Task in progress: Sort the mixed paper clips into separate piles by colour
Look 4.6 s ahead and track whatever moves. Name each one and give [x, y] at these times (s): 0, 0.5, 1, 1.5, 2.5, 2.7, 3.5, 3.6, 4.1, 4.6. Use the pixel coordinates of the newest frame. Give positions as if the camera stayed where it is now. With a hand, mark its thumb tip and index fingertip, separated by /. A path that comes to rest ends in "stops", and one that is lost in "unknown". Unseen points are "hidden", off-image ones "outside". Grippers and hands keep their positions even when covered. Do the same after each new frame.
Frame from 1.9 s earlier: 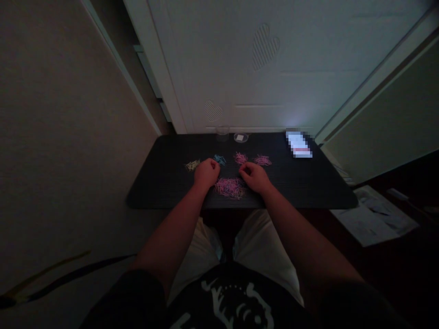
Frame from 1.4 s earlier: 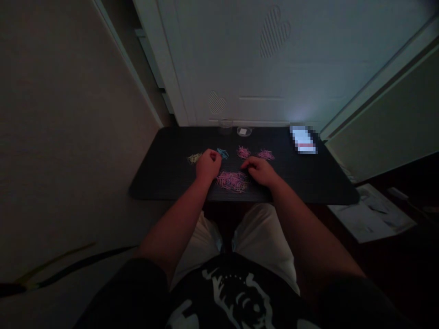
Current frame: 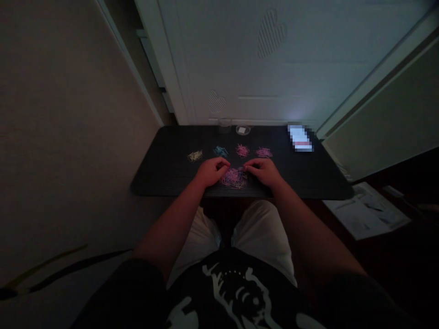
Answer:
right hand: [245, 167]/[243, 167] [236, 168]/[233, 169] [239, 170]/[234, 163] [236, 168]/[235, 169] [236, 168]/[235, 168] [236, 169]/[236, 169] [234, 170]/[237, 168] [235, 170]/[235, 167] stops

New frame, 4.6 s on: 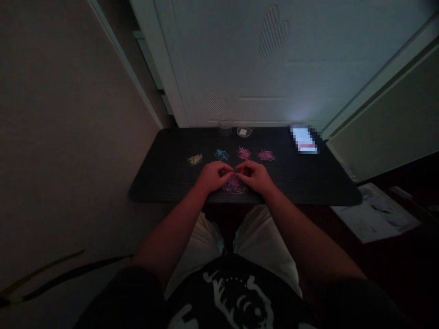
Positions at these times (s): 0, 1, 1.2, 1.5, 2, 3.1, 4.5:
left hand: [232, 174]/[232, 173] [231, 176]/[234, 174] [225, 169]/[228, 167] [224, 168]/[228, 167] [226, 171]/[232, 170] [231, 172]/[231, 172] [231, 173]/[231, 173]
right hand: [236, 175]/[236, 170] [237, 172]/[238, 173] [247, 165]/[244, 165] [239, 171]/[237, 169] [239, 170]/[239, 172] [238, 173]/[236, 170] [239, 172]/[238, 174]

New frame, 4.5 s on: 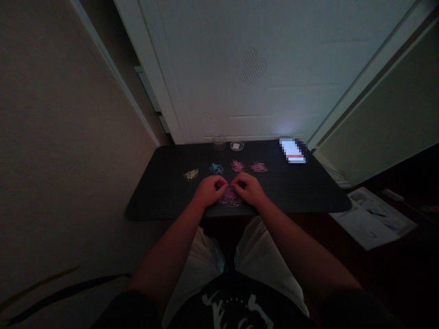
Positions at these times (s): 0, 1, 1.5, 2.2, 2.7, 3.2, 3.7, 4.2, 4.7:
linked paper clips: [229, 184] [226, 183] [219, 175] hidden hidden hidden hidden hidden hidden
left hand: [226, 187]/[226, 187] [225, 183]/[224, 185] [218, 175]/[217, 176] [212, 173]/[215, 174] [227, 177]/[231, 177] [226, 185]/[232, 180] [230, 182]/[231, 182] stops
right hand: [234, 185]/[233, 187] [239, 178]/[240, 180] [243, 176]/[242, 179] [243, 180]/[241, 183] [241, 186]/[241, 187] [231, 184]/[233, 185] [234, 180]/[234, 181] [233, 184]/[232, 182] [234, 180]/[235, 183]

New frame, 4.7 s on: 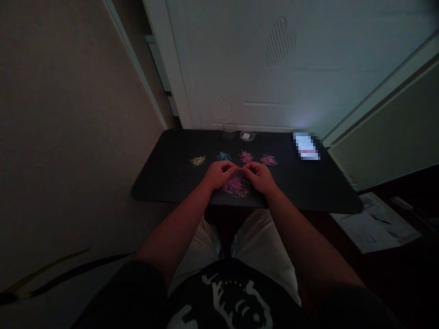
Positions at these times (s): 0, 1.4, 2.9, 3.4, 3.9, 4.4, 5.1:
left hand: [236, 168]/[237, 171] [236, 172]/[232, 173] [234, 170]/[229, 172] [236, 173]/[232, 174] [233, 169]/[227, 171] [234, 168]/[228, 170] [236, 173]/[232, 175]

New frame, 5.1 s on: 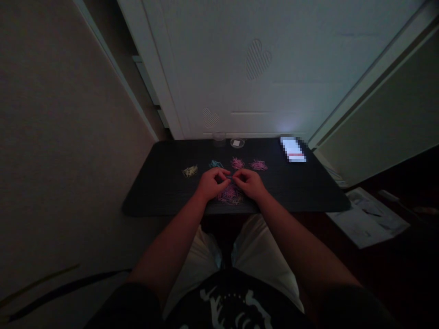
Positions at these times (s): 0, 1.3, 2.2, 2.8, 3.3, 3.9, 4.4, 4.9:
left hand: [229, 182]/[225, 183] [229, 180]/[224, 182] [228, 177]/[224, 179] [228, 177]/[226, 177] stops
right hand: [233, 179]/[233, 180] [235, 177]/[235, 180] [245, 170]/[244, 172] [244, 167]/[243, 168] [243, 169]/[240, 167] [233, 179]/[231, 179] stops

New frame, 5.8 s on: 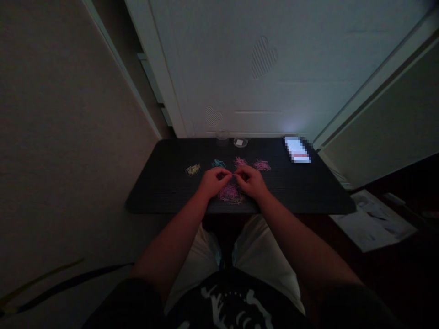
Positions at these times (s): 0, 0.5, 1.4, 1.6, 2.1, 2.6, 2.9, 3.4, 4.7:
pink paper clip: [235, 175] [234, 175] [237, 174] [236, 173] [236, 173] [236, 174] [236, 175] [234, 174] [242, 166]
right hand: [236, 177]/[234, 177] [234, 180]/[233, 176] [239, 176]/[238, 177] [238, 178]/[237, 177] [238, 177]/[237, 178] [237, 178]/[238, 179] [236, 178]/[237, 178] [236, 177]/[234, 178] [242, 169]/[240, 173]

